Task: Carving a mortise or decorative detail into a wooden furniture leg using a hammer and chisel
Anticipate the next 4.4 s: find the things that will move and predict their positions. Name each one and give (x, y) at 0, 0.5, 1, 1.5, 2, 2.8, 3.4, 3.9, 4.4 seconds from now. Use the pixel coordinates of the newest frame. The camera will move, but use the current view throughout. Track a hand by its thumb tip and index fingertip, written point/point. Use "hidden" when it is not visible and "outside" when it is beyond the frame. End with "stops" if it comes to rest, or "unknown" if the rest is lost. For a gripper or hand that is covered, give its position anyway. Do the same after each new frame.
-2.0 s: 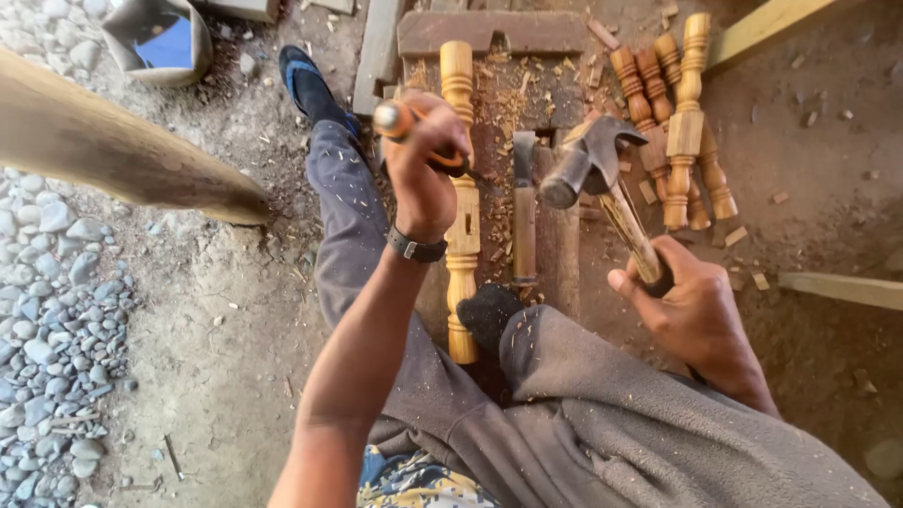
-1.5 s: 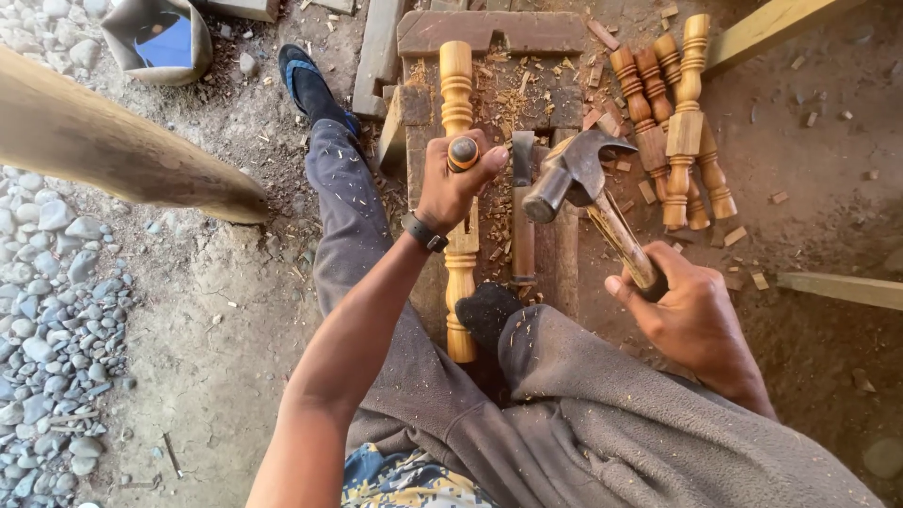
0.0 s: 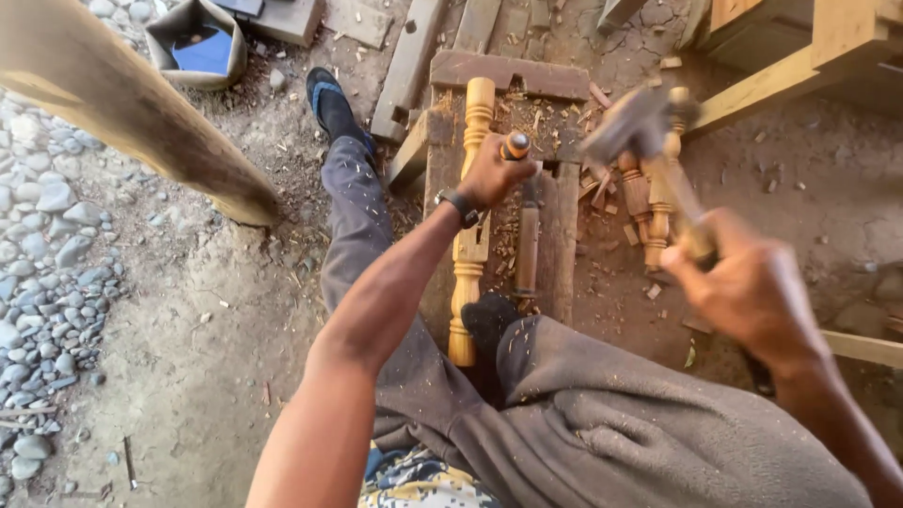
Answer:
claw hammer with wooden handle: (670, 190) (580, 224) (803, 276) (662, 198) (584, 223) (627, 220) (650, 225) (618, 219) (626, 228)
chisel with orange and black handle: (505, 161) (501, 216) (512, 204) (500, 153) (507, 208) (475, 138) (443, 239) (444, 228) (478, 173)
left hand: (541, 181)/(534, 184) (540, 221)/(528, 219) (542, 205)/(522, 211) (536, 159)/(524, 169) (545, 209)/(530, 213) (495, 108)/(486, 128) (479, 238)/(452, 178) (497, 221)/(464, 182) (518, 174)/(502, 187)
right hand: (676, 253)/(691, 264) (623, 269)/(631, 260) (705, 275)/(717, 270) (662, 261)/(680, 255) (617, 277)/(627, 266) (620, 285)/(636, 291) (633, 291)/(648, 294) (626, 275)/(628, 273) (615, 294)/(633, 300)

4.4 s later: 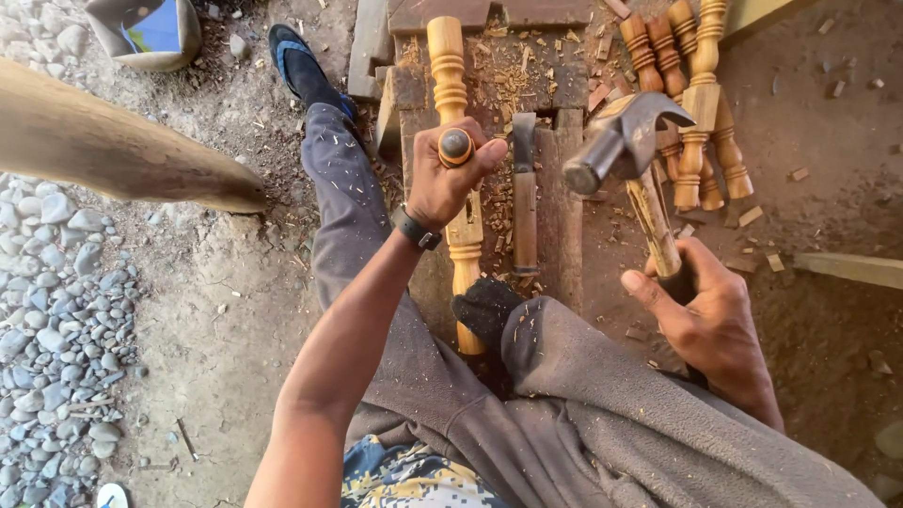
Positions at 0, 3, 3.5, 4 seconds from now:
claw hammer with wooden handle: (645, 200) (854, 304) (710, 160) (601, 194)
chisel with orange and black handle: (454, 152) (503, 175) (514, 209) (501, 186)
left hand: (503, 150)/(487, 165) (537, 185)/(511, 193) (549, 210)/(535, 204) (546, 195)/(531, 197)
right hand: (631, 283)/(654, 289) (902, 227)/outside (693, 242)/(708, 239) (660, 265)/(668, 248)

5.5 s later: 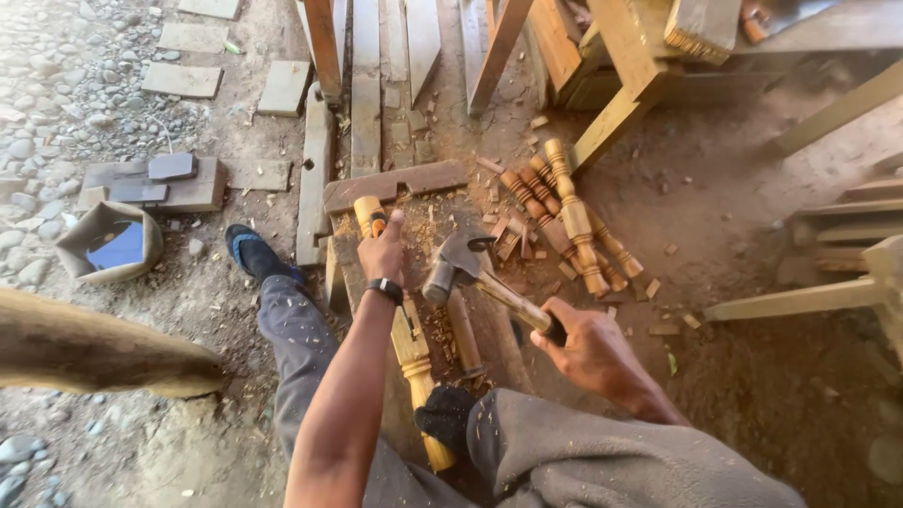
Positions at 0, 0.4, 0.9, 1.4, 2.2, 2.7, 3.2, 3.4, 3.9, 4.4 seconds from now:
claw hammer with wooden handle: (497, 288) (496, 292) (501, 284) (504, 296) (691, 259) (505, 271) (502, 282) (502, 280) (524, 247) (637, 212)
chisel with orange and black handle: (384, 251) (368, 278) (381, 310) (373, 285) (420, 291) (429, 292) (428, 303) (426, 291) (441, 286) (420, 290)
left hand: (401, 214)/(391, 233) (385, 267)/(382, 264) (414, 321)/(407, 314) (404, 274)/(396, 287) (446, 289)/(442, 297) (458, 287)/(447, 289) (461, 282)/(454, 288) (457, 290)/(452, 291) (466, 291)/(453, 295) (446, 284)/(431, 296)
right hand: (537, 339)/(542, 326) (539, 338)/(543, 323) (541, 331)/(546, 320) (542, 336)/(548, 326) (658, 257)/(667, 258) (557, 315)/(563, 298) (581, 287)/(588, 302) (560, 313)/(564, 299) (594, 287)/(594, 291) (613, 265)/(628, 271)

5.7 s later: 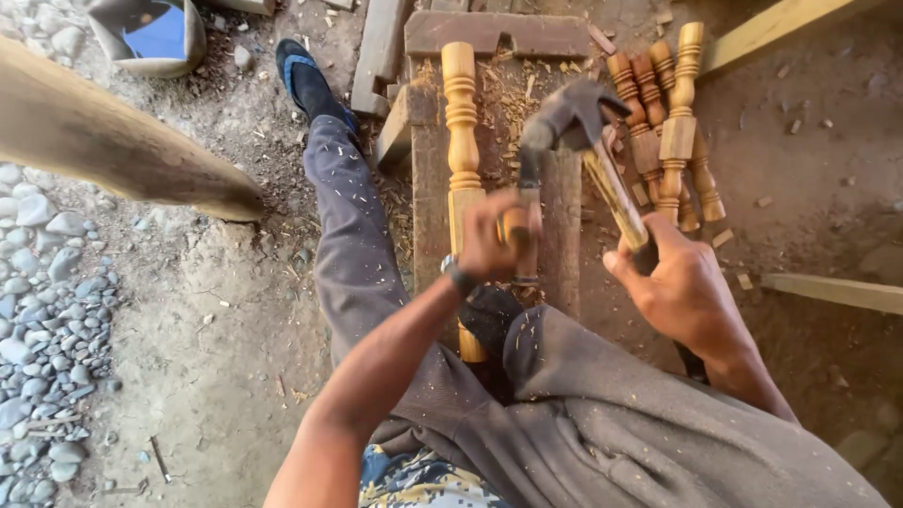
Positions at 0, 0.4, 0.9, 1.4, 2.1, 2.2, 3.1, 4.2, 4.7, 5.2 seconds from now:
claw hammer with wooden handle: (607, 181) (617, 183) (616, 178) (622, 187) (618, 189) (618, 191) (764, 160) (653, 163) (647, 163) (588, 179)
chisel with orange and black handle: (511, 229) (450, 117) (448, 130) (457, 121) (447, 135) (448, 136) (496, 148) (514, 163) (501, 197) (496, 164)
left hand: (537, 219)/(526, 226) (475, 62)/(468, 89) (474, 124)/(464, 108) (477, 111)/(454, 72) (472, 100)/(462, 104) (475, 101)/(465, 105) (531, 141)/(515, 153) (547, 167)/(537, 173) (536, 205)/(523, 209) (535, 162)/(523, 170)
right hand: (611, 265)/(623, 258) (618, 273)/(633, 268) (617, 267)/(633, 263) (620, 271)/(637, 266) (617, 273)/(634, 266) (616, 274)/(634, 267) (682, 238)/(709, 244) (763, 200)/(777, 208) (649, 241)/(671, 244) (672, 214)/(677, 235)

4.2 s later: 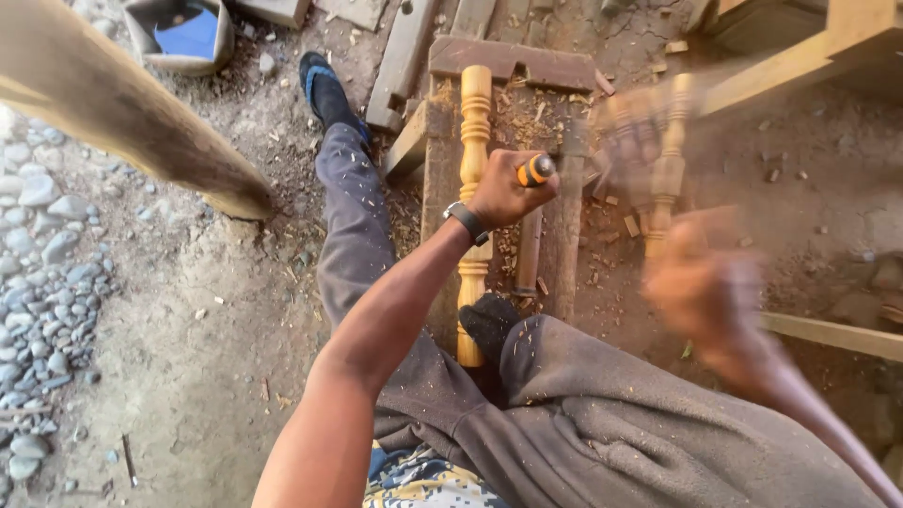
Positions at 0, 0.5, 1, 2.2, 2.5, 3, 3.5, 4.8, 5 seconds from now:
claw hammer with wooden handle: (656, 183) (651, 183) (593, 197) (795, 274) (656, 148) (625, 239) (504, 344) (649, 230) (725, 210)
chisel with orange and black handle: (525, 178) (511, 209) (507, 178) (502, 181) (507, 181) (500, 180) (490, 183) (495, 278) (485, 176)
left hand: (556, 183)/(546, 189) (543, 218)/(530, 221) (544, 179)/(532, 185) (534, 191)/(523, 200) (540, 185)/(524, 191) (537, 190)/(526, 189) (528, 176)/(509, 202) (527, 278)/(505, 277) (500, 156)/(495, 182)
right hand: (755, 221)/(767, 228) (650, 255)/(670, 259) (670, 233)/(674, 253) (805, 220)/(802, 249) (645, 226)/(669, 224) (614, 287)/(628, 278) (517, 330)/(530, 319) (642, 265)/(625, 262) (706, 250)/(687, 229)

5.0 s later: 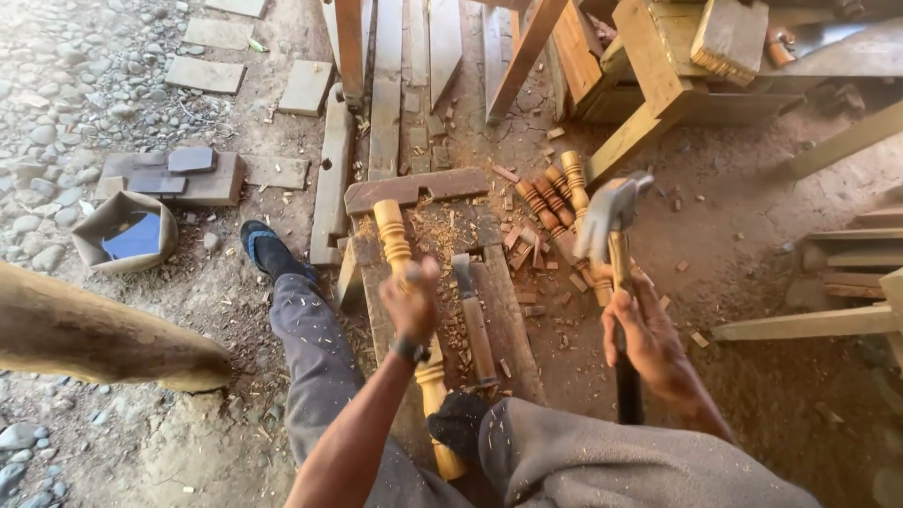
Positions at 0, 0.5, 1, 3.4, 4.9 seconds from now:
claw hammer with wooden handle: (618, 261) (588, 307) (593, 301) (698, 261) (515, 292)
chisel with orange and black handle: (412, 285) (388, 293) (388, 281) (419, 267) (382, 287)
left hand: (420, 264)/(422, 288) (408, 296)/(404, 295) (419, 273)/(407, 276) (449, 271)/(444, 269) (399, 260)/(400, 266)
right hand: (615, 301)/(597, 285) (577, 354)/(580, 348) (577, 353)/(582, 342) (712, 190)/(708, 207) (528, 346)/(543, 343)

